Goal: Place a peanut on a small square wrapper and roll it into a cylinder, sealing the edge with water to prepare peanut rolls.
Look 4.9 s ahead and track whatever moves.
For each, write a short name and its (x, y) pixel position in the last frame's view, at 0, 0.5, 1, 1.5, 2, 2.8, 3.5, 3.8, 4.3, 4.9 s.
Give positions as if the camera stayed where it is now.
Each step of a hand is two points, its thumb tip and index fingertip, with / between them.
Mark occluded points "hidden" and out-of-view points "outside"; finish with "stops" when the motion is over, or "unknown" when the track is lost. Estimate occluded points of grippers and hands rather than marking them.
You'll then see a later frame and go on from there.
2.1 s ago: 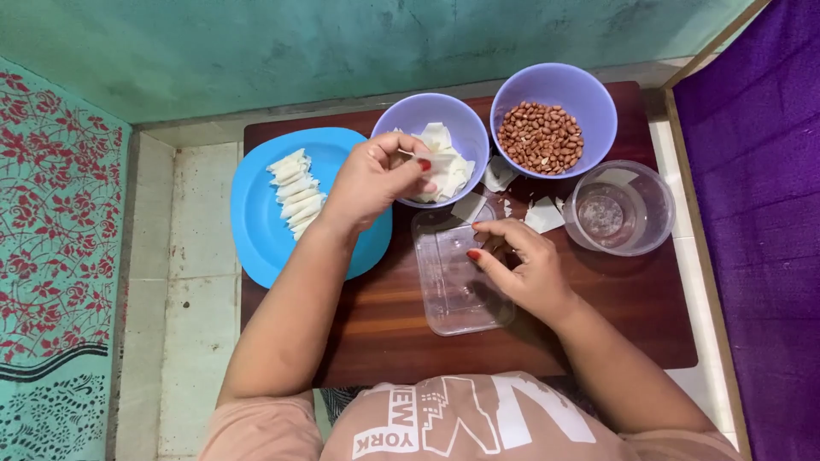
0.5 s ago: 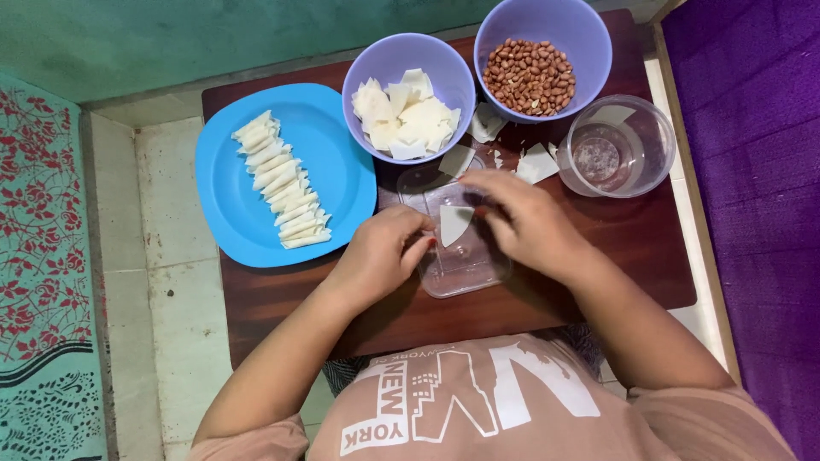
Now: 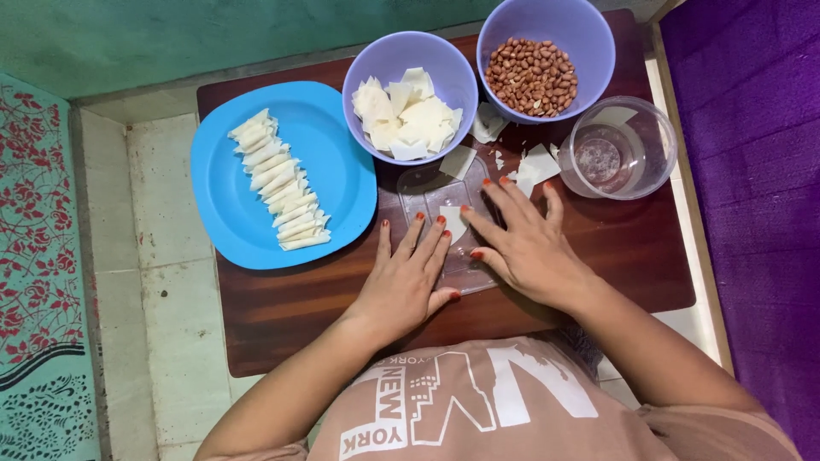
square white wrapper: hidden hidden hidden hidden hidden hidden (437, 116) (437, 122) (435, 115) (427, 103)
left hand: (460, 292)/(448, 237) (452, 277)/(449, 239) (447, 286)/(447, 241) (404, 161)/(412, 148) (373, 96)/(386, 67) (396, 103)/(394, 103) (436, 107)/(414, 108) (440, 113)/(425, 108) (422, 114)/(412, 102) (423, 108)/(416, 67)
right hand: (474, 251)/(468, 214) (472, 254)/(467, 212) (475, 270)/(467, 219) (478, 150)/(445, 116) (481, 120)/(456, 79) (469, 121)/(456, 80) (453, 116)/(419, 50) (454, 138)/(428, 56) (442, 124)/(429, 52) (436, 99)/(434, 85)

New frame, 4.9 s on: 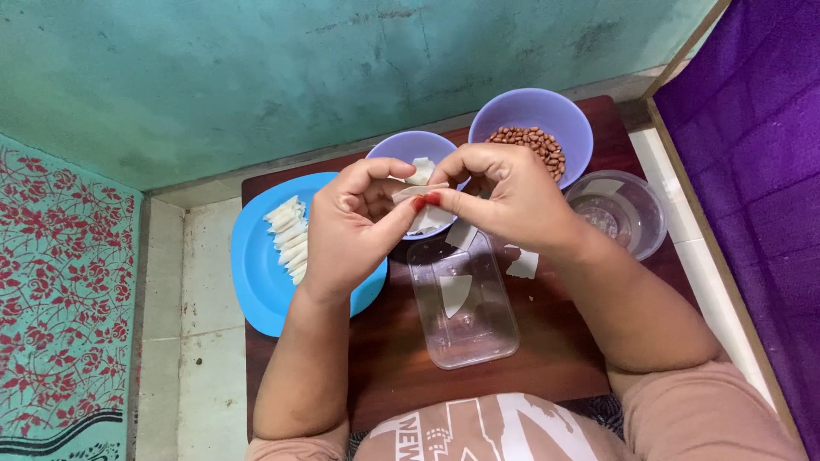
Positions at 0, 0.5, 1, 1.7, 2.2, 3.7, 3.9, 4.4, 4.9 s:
square white wrapper: (420, 196) (432, 192) (424, 200) (457, 231) (468, 247) (467, 240) (467, 246) hidden hidden
left hand: (419, 199)/(411, 172) (420, 198)/(424, 186) (425, 208)/(424, 187) (417, 196)/(421, 195) (411, 167)/(419, 164) (416, 208)/(426, 208) (440, 264)/(445, 260) (467, 297)/(452, 252) (460, 296)/(450, 245)
right hand: (427, 194)/(424, 184) (436, 186)/(434, 188) (434, 191)/(438, 194) (498, 233)/(477, 241) (485, 242)/(480, 244) (485, 213)/(462, 215) (485, 240)/(468, 245) (460, 271)/(460, 233) (456, 293)/(449, 221)

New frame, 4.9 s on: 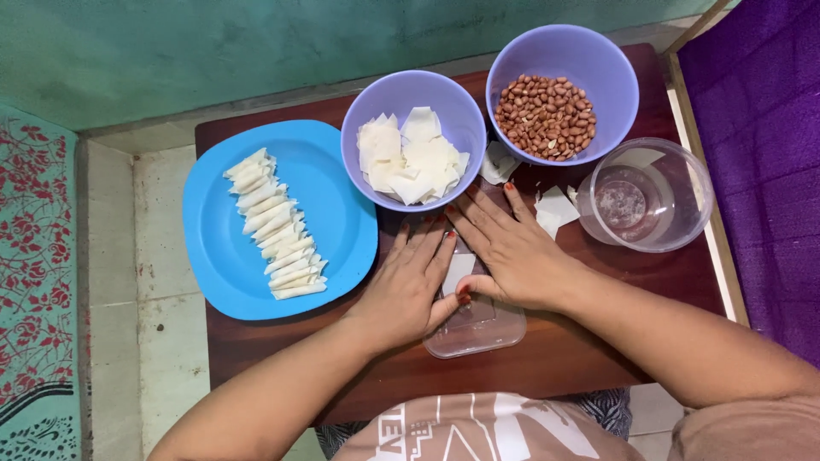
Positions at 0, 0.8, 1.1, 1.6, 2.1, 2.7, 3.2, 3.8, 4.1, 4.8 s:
small white wrapper with a tapered corner: (459, 271) (459, 271) (459, 271) (459, 271) (459, 271) (441, 263) (460, 264) stops
left hand: (461, 298)/(452, 240) (463, 292)/(451, 236) (461, 293)/(451, 237) (464, 298)/(451, 239) (460, 279)/(460, 241) (429, 257)/(449, 222) (443, 266)/(452, 255) (461, 278)/(453, 254) (461, 278)/(453, 260) (463, 287)/(450, 280)
right hand: (456, 293)/(452, 210) (455, 295)/(452, 218) (451, 290)/(449, 220) (452, 286)/(450, 220) (463, 247)/(453, 219) (467, 263)/(444, 262) (504, 222)/(485, 229) (483, 257)/(470, 253) (472, 258)/(467, 249) (578, 202)/(567, 184)

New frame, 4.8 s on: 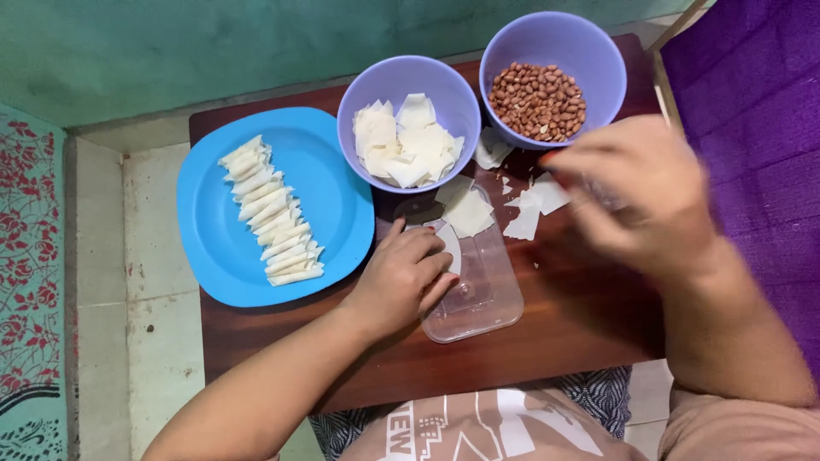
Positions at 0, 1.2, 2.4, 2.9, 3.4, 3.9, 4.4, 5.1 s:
left hand: (456, 272)/(443, 265) (450, 258)/(449, 255) (454, 251)/(459, 238) (444, 251)/(461, 233) (448, 253)/(462, 238) (450, 256)/(460, 246) (447, 253)/(458, 243) (453, 255)/(448, 251)
right hand: (564, 178)/(553, 161) (566, 96)/(541, 93) (465, 244)/(459, 237) (468, 242)/(463, 233) (464, 242)/(459, 236) (465, 250)/(459, 249) (460, 258)/(455, 251) (463, 249)/(462, 247)

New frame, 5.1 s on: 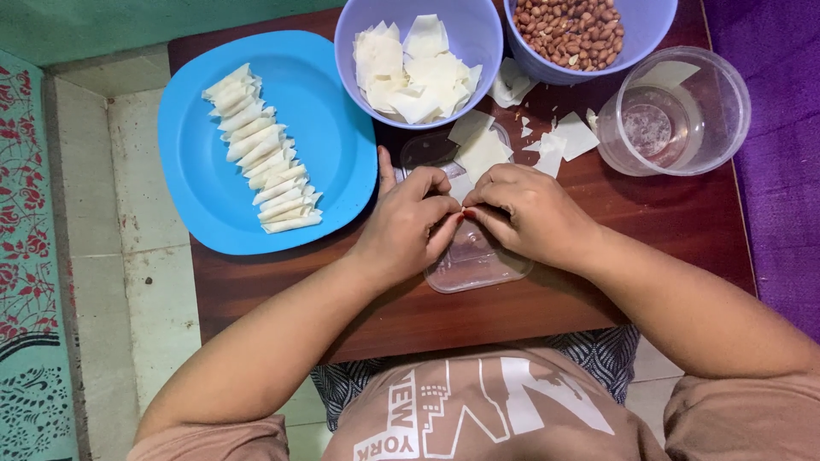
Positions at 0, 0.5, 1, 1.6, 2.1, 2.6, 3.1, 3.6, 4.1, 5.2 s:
right hand: (472, 209)/(470, 206) (471, 215)/(472, 211) (471, 209)/(473, 206) (475, 208)/(466, 204) (468, 214)/(473, 210) (481, 210)/(472, 209) (488, 199)/(468, 201) (472, 211)/(482, 206) (471, 209)/(480, 207) (476, 218)/(482, 211)

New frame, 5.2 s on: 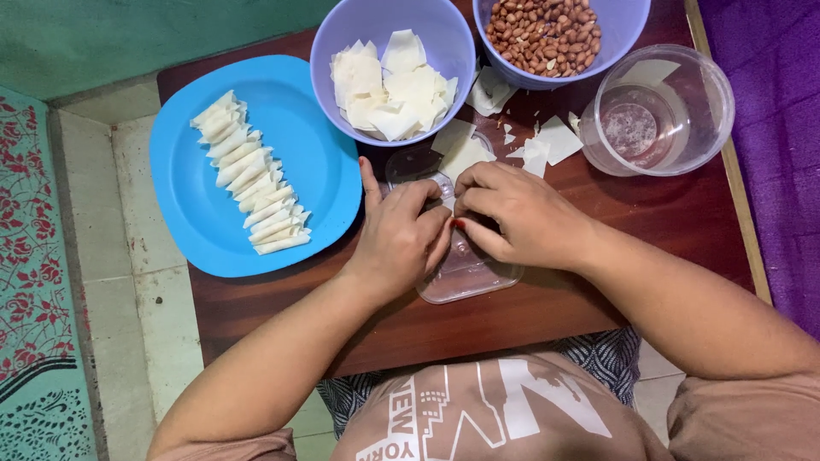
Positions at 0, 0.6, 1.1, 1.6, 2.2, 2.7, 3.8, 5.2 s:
small white wrapper with a tapered corner: (452, 215) (454, 213) (454, 212) (453, 213) (462, 219) (459, 228) (454, 216) (264, 185)
left hand: (449, 217)/(444, 215) (452, 217)/(445, 213) (451, 213)/(444, 210) (453, 211)/(444, 208) (452, 226)/(454, 223) (445, 224)/(456, 228) (451, 227)/(459, 214) (277, 185)/(276, 178)
right hand: (464, 221)/(469, 214) (465, 216)/(469, 212) (462, 216)/(468, 210) (461, 219)/(468, 209) (451, 234)/(448, 209) (450, 230)/(450, 225) (457, 216)/(460, 221) (464, 218)/(455, 207)

